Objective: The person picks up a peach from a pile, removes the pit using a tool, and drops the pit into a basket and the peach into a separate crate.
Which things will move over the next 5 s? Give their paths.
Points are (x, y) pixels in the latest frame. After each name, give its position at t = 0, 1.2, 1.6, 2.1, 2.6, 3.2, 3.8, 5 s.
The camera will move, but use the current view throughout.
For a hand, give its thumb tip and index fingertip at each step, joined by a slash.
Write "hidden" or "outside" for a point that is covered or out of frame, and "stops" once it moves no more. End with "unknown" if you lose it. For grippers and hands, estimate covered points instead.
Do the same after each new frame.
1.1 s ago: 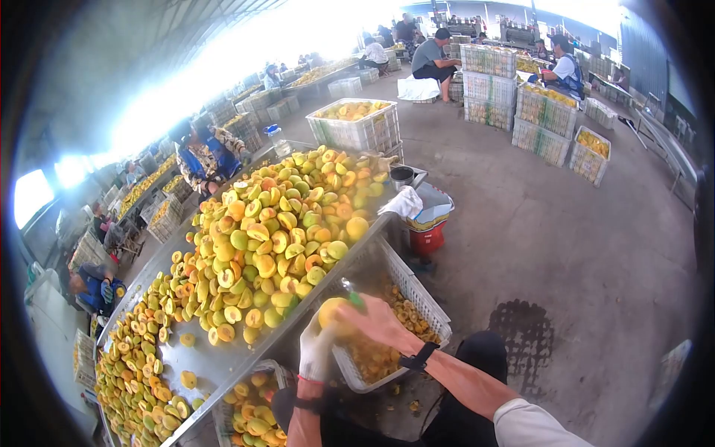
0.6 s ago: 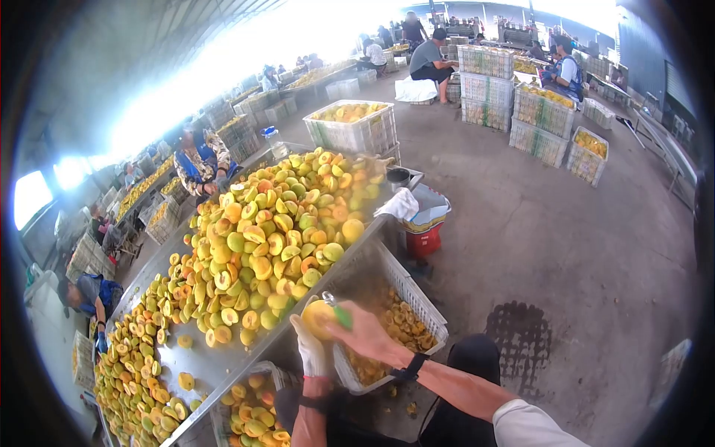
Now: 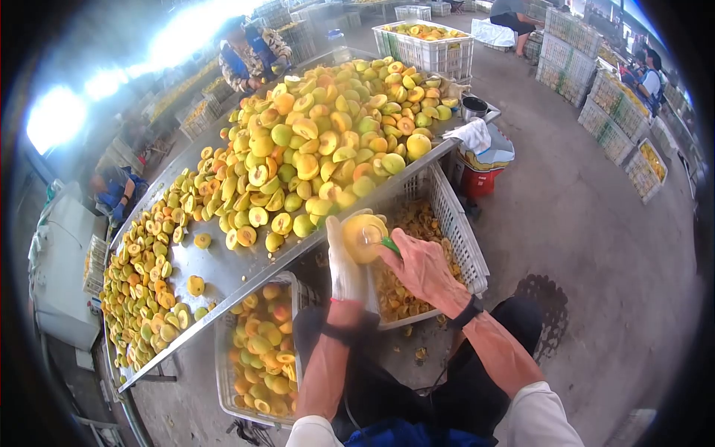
green-handled metal pitting tool: (384, 241) (383, 249) (376, 258) (368, 255) (401, 235) (412, 244) (389, 248) (388, 262)
yellow peach half: (363, 237) (380, 231) (375, 241) (367, 242) (350, 235) hidden hidden hidden
orange-yellow peach half: (246, 236) (246, 236) (246, 236) (246, 236) (246, 236) (246, 236) (246, 236) (349, 236)
left hand: (327, 219)/(366, 214) (362, 228)/(376, 207) (353, 213)/(381, 226) (339, 214)/(375, 222) (313, 217)/(348, 207) (248, 365)/(253, 363) (227, 288)/(224, 282) (341, 236)/(355, 212)
right hand: (382, 251)/(398, 246) (382, 255)/(384, 279) (373, 266)/(374, 281) (365, 261)/(371, 297) (397, 248)/(404, 271) (408, 250)/(415, 276) (387, 258)/(392, 273) (383, 273)/(390, 267)

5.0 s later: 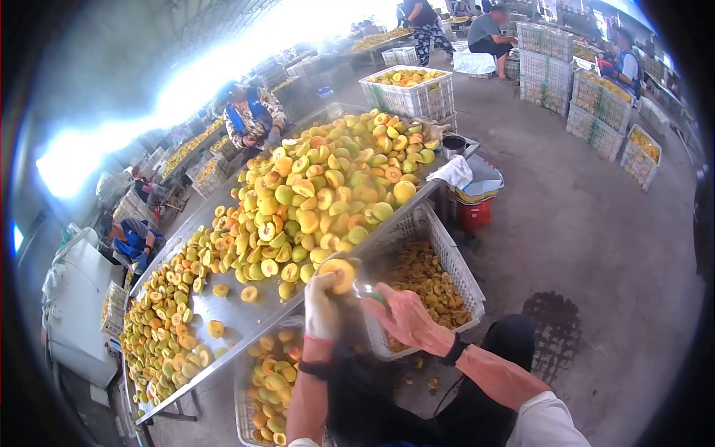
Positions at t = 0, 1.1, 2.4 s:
orange-yellow peach half: (336, 275) (345, 285) (354, 286)
left hand: (330, 276)/(342, 256) (316, 278)/(350, 269) (330, 271)/(366, 277)
right hand: (367, 304)/(374, 298) (363, 304)/(362, 298) (365, 303)/(387, 328)

